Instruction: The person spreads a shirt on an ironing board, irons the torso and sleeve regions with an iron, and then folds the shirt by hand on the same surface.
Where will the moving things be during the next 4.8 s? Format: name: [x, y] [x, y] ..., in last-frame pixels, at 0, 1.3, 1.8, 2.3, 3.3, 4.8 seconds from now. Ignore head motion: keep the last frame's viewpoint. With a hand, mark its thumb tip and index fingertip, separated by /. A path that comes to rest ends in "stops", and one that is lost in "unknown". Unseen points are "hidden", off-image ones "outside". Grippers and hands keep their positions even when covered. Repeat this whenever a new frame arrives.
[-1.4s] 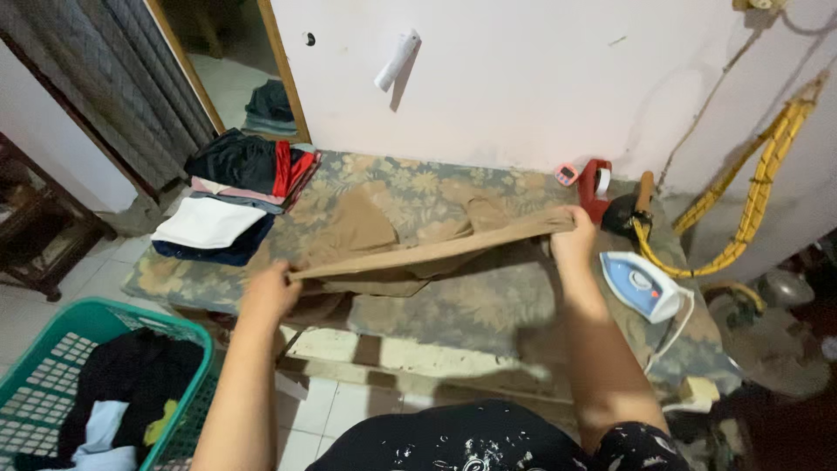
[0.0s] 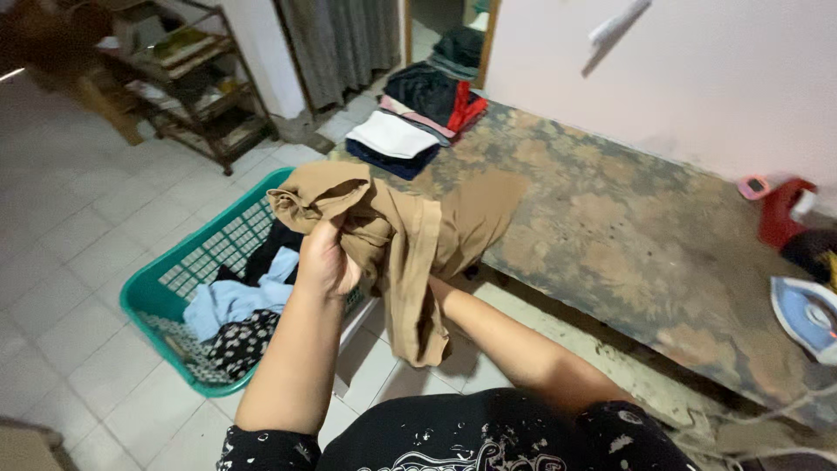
tan shirt: [405, 249] [311, 377] [434, 341] [526, 329] [596, 225] [557, 212]
left hand: [343, 206]/[354, 184] [153, 414]/[174, 365] [297, 302]/[298, 285] [363, 250]/[369, 234] [432, 111]/[439, 116] [489, 206]/[490, 209]
right hand: [403, 264]/[385, 239] [448, 372]/[453, 368] [624, 251]/[615, 229] [746, 293]/[737, 275] [825, 182]/outside [641, 248]/[640, 257]

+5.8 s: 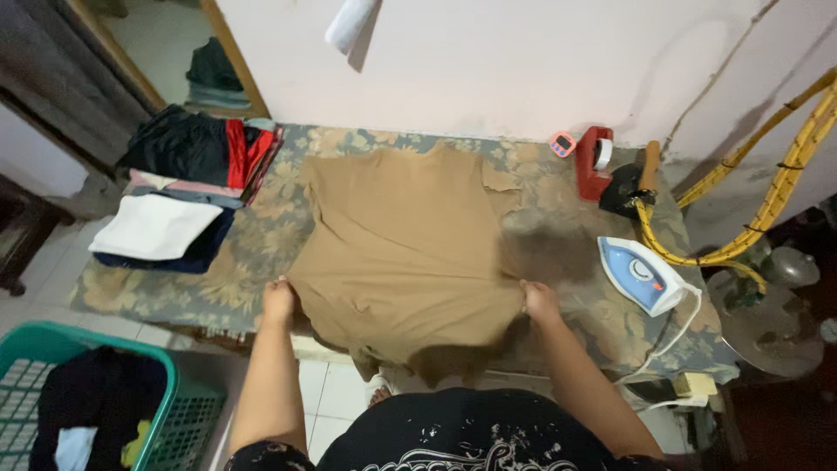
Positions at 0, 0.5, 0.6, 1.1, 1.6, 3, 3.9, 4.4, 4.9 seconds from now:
tan shirt: [405, 262] [405, 268] [408, 268] [406, 274] [396, 279] [406, 268] [396, 268] stops
left hand: [283, 270]/[290, 277] [315, 311]/[309, 310] [317, 319]/[310, 316] [268, 309]/[271, 311] [280, 329]/[277, 332] [297, 239]/[305, 253] [301, 291]/[292, 294] [290, 297]/[285, 302] [285, 309]/[279, 311]
right hand: [520, 277]/[516, 283] [492, 313]/[490, 312] [494, 314]/[490, 308] [515, 304]/[513, 304] [494, 332]/[499, 336] [517, 239]/[510, 248] [489, 277]/[495, 287] [487, 281]/[489, 287] [502, 282]/[498, 291]

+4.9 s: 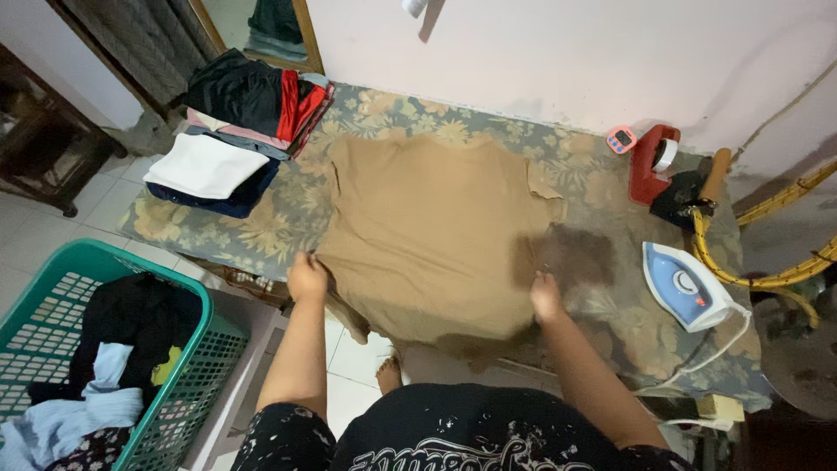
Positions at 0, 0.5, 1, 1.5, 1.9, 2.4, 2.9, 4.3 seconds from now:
tan shirt: [429, 242] [419, 245] [414, 253] [413, 252] [410, 248] [416, 243] [413, 243] [400, 251]
blue and white iron: [687, 288] [687, 288] [687, 288] [677, 286] [569, 252] [454, 238] [427, 238] [386, 219]
left hand: [318, 257]/[312, 259] [298, 257]/[294, 260] [304, 264]/[298, 262] [320, 251]/[314, 249] [296, 242]/[289, 247] [322, 227]/[315, 231] [335, 189]/[322, 188] [308, 261]/[301, 258]
right hand: [534, 267]/[528, 276] [519, 277]/[531, 285] [542, 283]/[540, 284] [679, 273]/[705, 278] [566, 240]/[591, 245] [451, 241]/[460, 231] [428, 237]/[448, 235] [377, 209]/[400, 212]

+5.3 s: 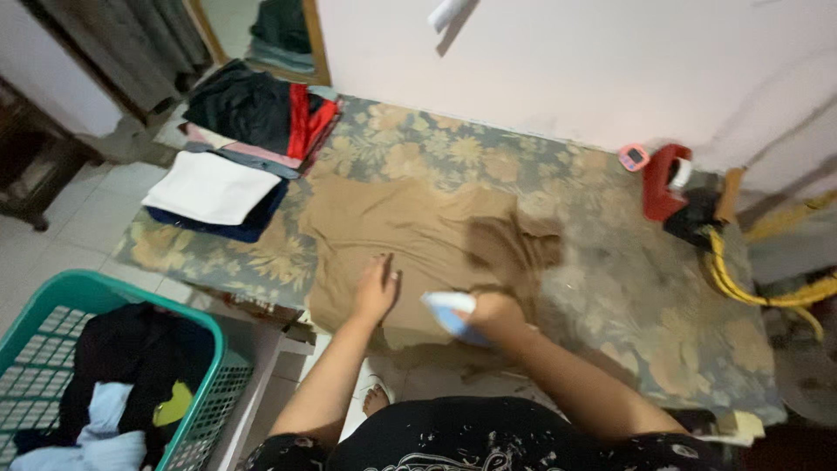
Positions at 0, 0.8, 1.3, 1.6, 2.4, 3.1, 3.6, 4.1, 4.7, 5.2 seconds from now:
tan shirt: [418, 272] [429, 275] [428, 279] [445, 272] [460, 239] [459, 249] [460, 254] [465, 253] [459, 261] [460, 258]
blue and white iron: [460, 315] [647, 307] [647, 307] [647, 307] [647, 307] [647, 307] [647, 307] [647, 307] [647, 307] [635, 311]
left hand: [390, 272]/[383, 260] [382, 282]/[356, 257] [346, 257]/[348, 260] [345, 188]/[331, 199] [374, 215]/[357, 203] [356, 228]/[358, 236] [363, 273]/[369, 273] [367, 288]/[369, 286] [341, 312]/[331, 303] [382, 290]/[381, 271]
right hand: [457, 311]/[472, 303] [564, 265]/[584, 265] [533, 276]/[527, 277] [595, 200]/[595, 206] [550, 212]/[559, 203] [565, 260]/[561, 267] [568, 284]/[579, 285] [552, 310]/[550, 312] [560, 364]/[560, 363] [624, 277]/[646, 282]

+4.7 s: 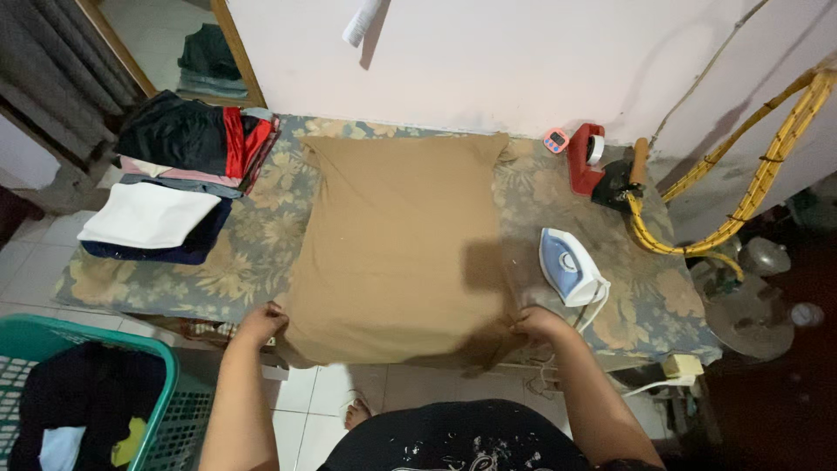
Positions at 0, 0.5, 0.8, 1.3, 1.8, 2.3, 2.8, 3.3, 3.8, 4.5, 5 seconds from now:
tan shirt: [403, 251] [402, 247] [402, 247] [399, 241] [401, 237] [399, 230] [401, 228] [401, 237] stops
blue and white iron: [570, 267] [564, 269] [465, 268] [481, 221] [387, 263] [375, 242] [343, 197] [376, 279] [455, 228] [471, 233] [559, 242]
left hand: [291, 317]/[282, 310] [329, 289]/[326, 271] [322, 284]/[313, 271] [292, 269]/[289, 269] [292, 270]/[288, 272] [294, 271]/[290, 272] [291, 272]/[286, 272] [307, 254]/[298, 249] [368, 262]/[361, 239] [403, 260]/[389, 239] [443, 267]/[428, 240]
right hand: [508, 332]/[510, 332] [553, 241]/[574, 243] [462, 264]/[476, 258] [471, 200]/[487, 206] [381, 269]/[395, 256] [368, 243]/[384, 233] [332, 191]/[350, 187] [371, 283]/[389, 277] [442, 221]/[462, 223] [451, 225]/[469, 222] [546, 222]/[559, 231]

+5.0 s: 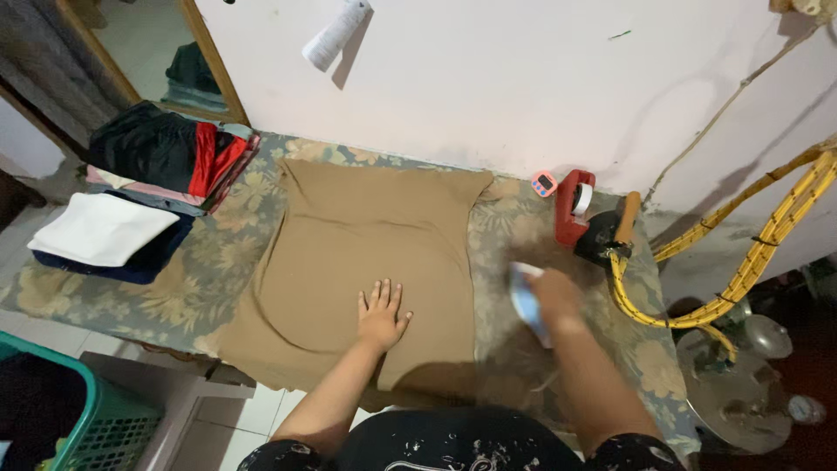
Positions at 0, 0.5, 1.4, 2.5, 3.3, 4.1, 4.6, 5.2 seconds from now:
tan shirt: [366, 277] [366, 277] [385, 270] [376, 279] [368, 272] [364, 264] stops
blue and white iron: [534, 301] [571, 301] [571, 301] [552, 305] [423, 258] [349, 250] [265, 309] [272, 307]
left hand: [410, 313]/[399, 283] [310, 290]/[283, 270] [292, 177]/[288, 181] [277, 291]/[270, 290] [249, 298]/[243, 302] stops
right hand: [525, 275]/[540, 285] [472, 279]/[491, 280] [502, 187]/[495, 186] [549, 284]/[577, 291] [431, 245]/[431, 239] [353, 237]/[372, 232] [283, 313]/[300, 297] [288, 311]/[304, 300]

